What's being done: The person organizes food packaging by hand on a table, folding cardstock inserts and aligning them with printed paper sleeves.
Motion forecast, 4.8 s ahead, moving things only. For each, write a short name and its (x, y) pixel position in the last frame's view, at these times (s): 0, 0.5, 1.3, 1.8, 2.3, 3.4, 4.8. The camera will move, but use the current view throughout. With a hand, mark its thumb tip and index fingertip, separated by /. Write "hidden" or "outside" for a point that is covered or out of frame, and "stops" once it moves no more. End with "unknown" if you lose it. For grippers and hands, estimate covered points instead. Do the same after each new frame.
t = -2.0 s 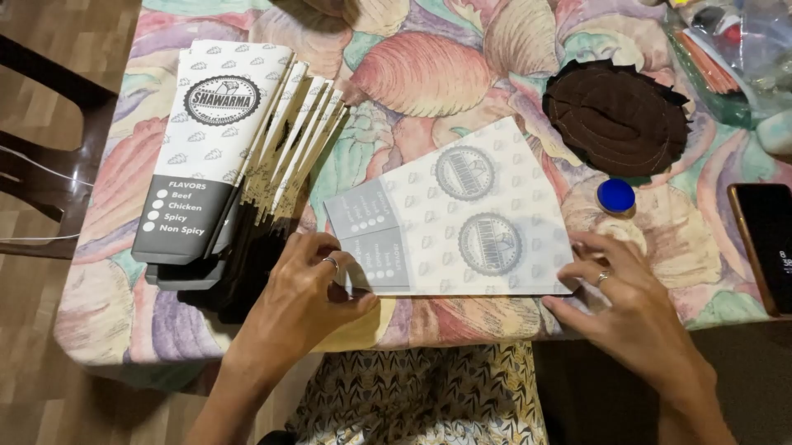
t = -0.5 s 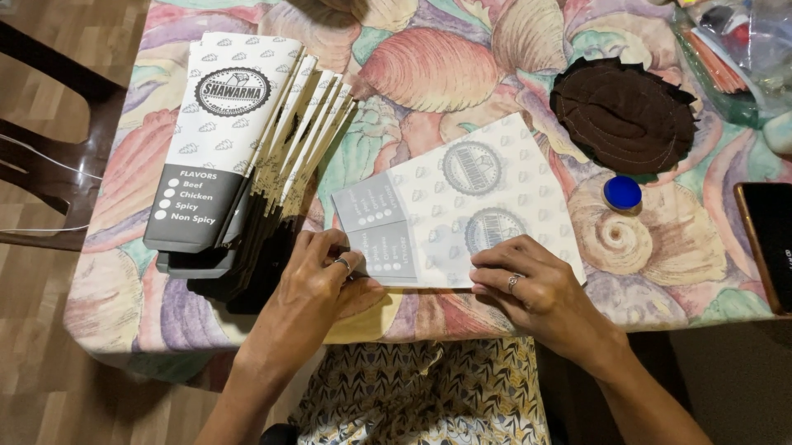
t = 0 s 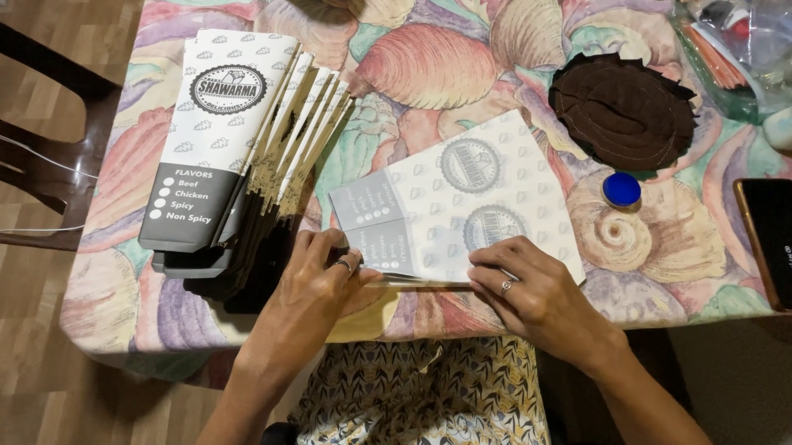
left hand: (366, 291)/(360, 267) (380, 294)/(357, 266) (363, 283)/(356, 258) (368, 279)/(353, 271) (364, 279)/(354, 267) (355, 256)/(346, 254) (458, 370)/(450, 267)
right hand: (470, 285)/(470, 272) (472, 272)/(474, 265) (452, 272)/(457, 262) (429, 287)/(430, 271) (412, 280)/(420, 271) (418, 264)/(421, 266) (506, 267)/(520, 266)

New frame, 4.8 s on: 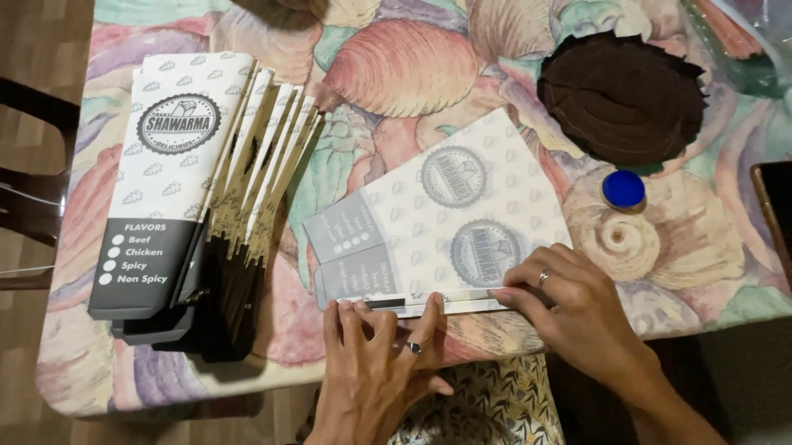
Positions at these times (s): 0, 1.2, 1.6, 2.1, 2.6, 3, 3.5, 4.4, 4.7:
small blue-capped jar: (622, 189) (622, 189) (622, 189) (627, 182) (560, 275) (621, 281) (655, 295) (577, 300) (547, 305)
left hand: (454, 398)/(435, 296) (459, 380)/(469, 284) (455, 372)/(468, 286) (412, 339)/(464, 289) (407, 332)/(458, 293) (407, 331)/(459, 293) (437, 327)/(462, 293) (384, 334)/(453, 298) (406, 337)/(452, 298)
right hand: (496, 291)/(511, 289) (534, 278)/(547, 274) (595, 272)/(600, 256) (609, 190)/(630, 187) (544, 300)/(544, 271) (604, 252)/(601, 238) (625, 304)/(636, 265) (551, 312)/(555, 294) (520, 325)/(520, 301)

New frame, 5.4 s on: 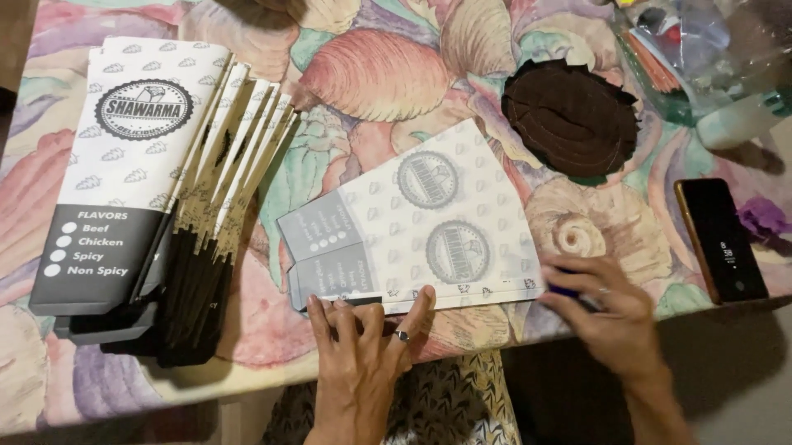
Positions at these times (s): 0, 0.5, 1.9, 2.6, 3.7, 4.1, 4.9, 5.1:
printed shawarma paper sleeve: (411, 229) (409, 231) (394, 236) (397, 236) (395, 235) (394, 239) (399, 231) (394, 232)
small blue-capped jar: (563, 286) (550, 310) (398, 305) (405, 303) (365, 309) (339, 303) (411, 295) (387, 318)
left hand: (372, 328)/(427, 288) (379, 335)/(428, 290) (403, 346)/(357, 298) (410, 361)/(359, 307) (406, 354)/(356, 295) (400, 345)/(360, 298) (413, 361)/(354, 299) (427, 360)/(364, 325)
right hand: (539, 298)/(546, 274) (562, 334)/(567, 285) (400, 331)/(387, 296) (421, 327)/(429, 288) (376, 317)/(361, 285) (361, 302)/(341, 280) (419, 313)/(416, 281) (394, 331)/(390, 300)

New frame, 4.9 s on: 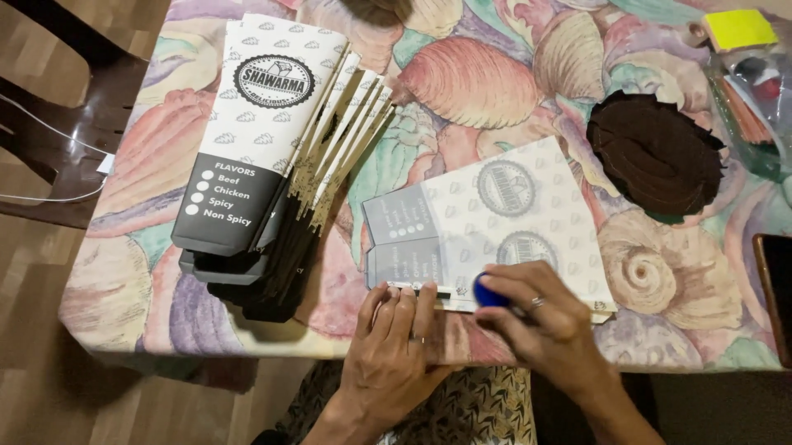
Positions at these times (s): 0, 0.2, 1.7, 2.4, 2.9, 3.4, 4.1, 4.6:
printed shawarma paper sleeve: (481, 230) (481, 229) (498, 231) (501, 230) (501, 227) (493, 230) (520, 220) (489, 213)
small blue-capped jar: (490, 292) (468, 308) (517, 305) (410, 273) (351, 265) (339, 269) stops
left hand: (473, 356)/(430, 286) (491, 357)/(445, 311) (504, 316)/(496, 292) (409, 290)/(396, 260) (412, 299)/(403, 288) (380, 293)/(389, 284) (480, 341)/(460, 339) (470, 323)/(464, 284)
right hand: (483, 312)/(487, 281) (458, 325)/(463, 293) (505, 321)/(507, 309) (506, 322)/(508, 304) (510, 316)/(508, 299) (505, 302)/(513, 297) (568, 259)/(582, 257) (488, 283)/(490, 277)

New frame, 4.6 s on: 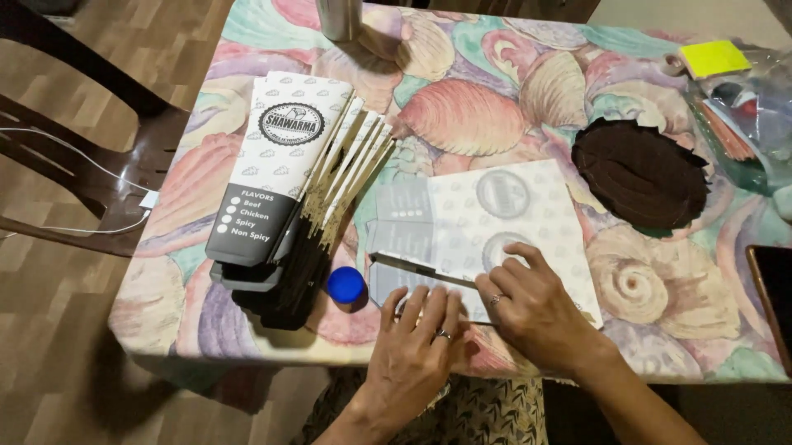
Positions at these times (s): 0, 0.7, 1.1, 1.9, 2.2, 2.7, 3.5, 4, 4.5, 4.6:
printed shawarma paper sleeve: (476, 229) (472, 243) (474, 237) (474, 237) (476, 244) (476, 241) (482, 250) stops
left hand: (463, 329)/(456, 293) (489, 334)/(458, 277) (485, 331)/(459, 277) (483, 330)/(457, 276) (482, 323)/(455, 273) (484, 324)/(456, 277) (482, 323)/(456, 279) (407, 286)/(415, 264) (413, 309)/(409, 276) (412, 306)/(407, 282)
right hand: (478, 292)/(481, 287) (465, 176)/(466, 170) (470, 176)/(474, 175) (483, 195)/(480, 187) (464, 278)/(462, 264) (462, 279)/(464, 265) (463, 292)/(465, 273) (465, 288)/(460, 278) (541, 308)/(538, 296) (549, 308)/(544, 295)

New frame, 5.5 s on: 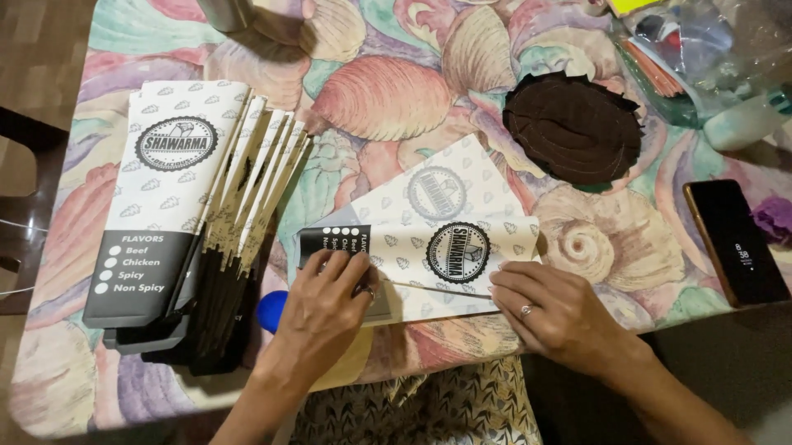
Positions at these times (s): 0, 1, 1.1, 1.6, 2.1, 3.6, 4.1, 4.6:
printed shawarma paper sleeve: (422, 255) (421, 244) (412, 244) (421, 250) (405, 239) (415, 250) (418, 247) (160, 128)
small blue-capped jar: (275, 311) (275, 311) (275, 311) (275, 311) hidden hidden (584, 224) (583, 219)
left hand: (369, 301)/(364, 294) (398, 304)/(408, 272) (396, 307)/(404, 269) (444, 332)/(410, 302) (433, 338)/(439, 306) (465, 379)/(422, 284) (405, 289)/(411, 273) (98, 140)/(103, 145)
right hand: (496, 304)/(492, 291) (516, 286)/(507, 290) (515, 307)/(488, 285) (334, 309)/(311, 290) (370, 264)/(352, 247) (543, 228)/(539, 207) (562, 225)/(561, 210) (567, 229)/(564, 211)

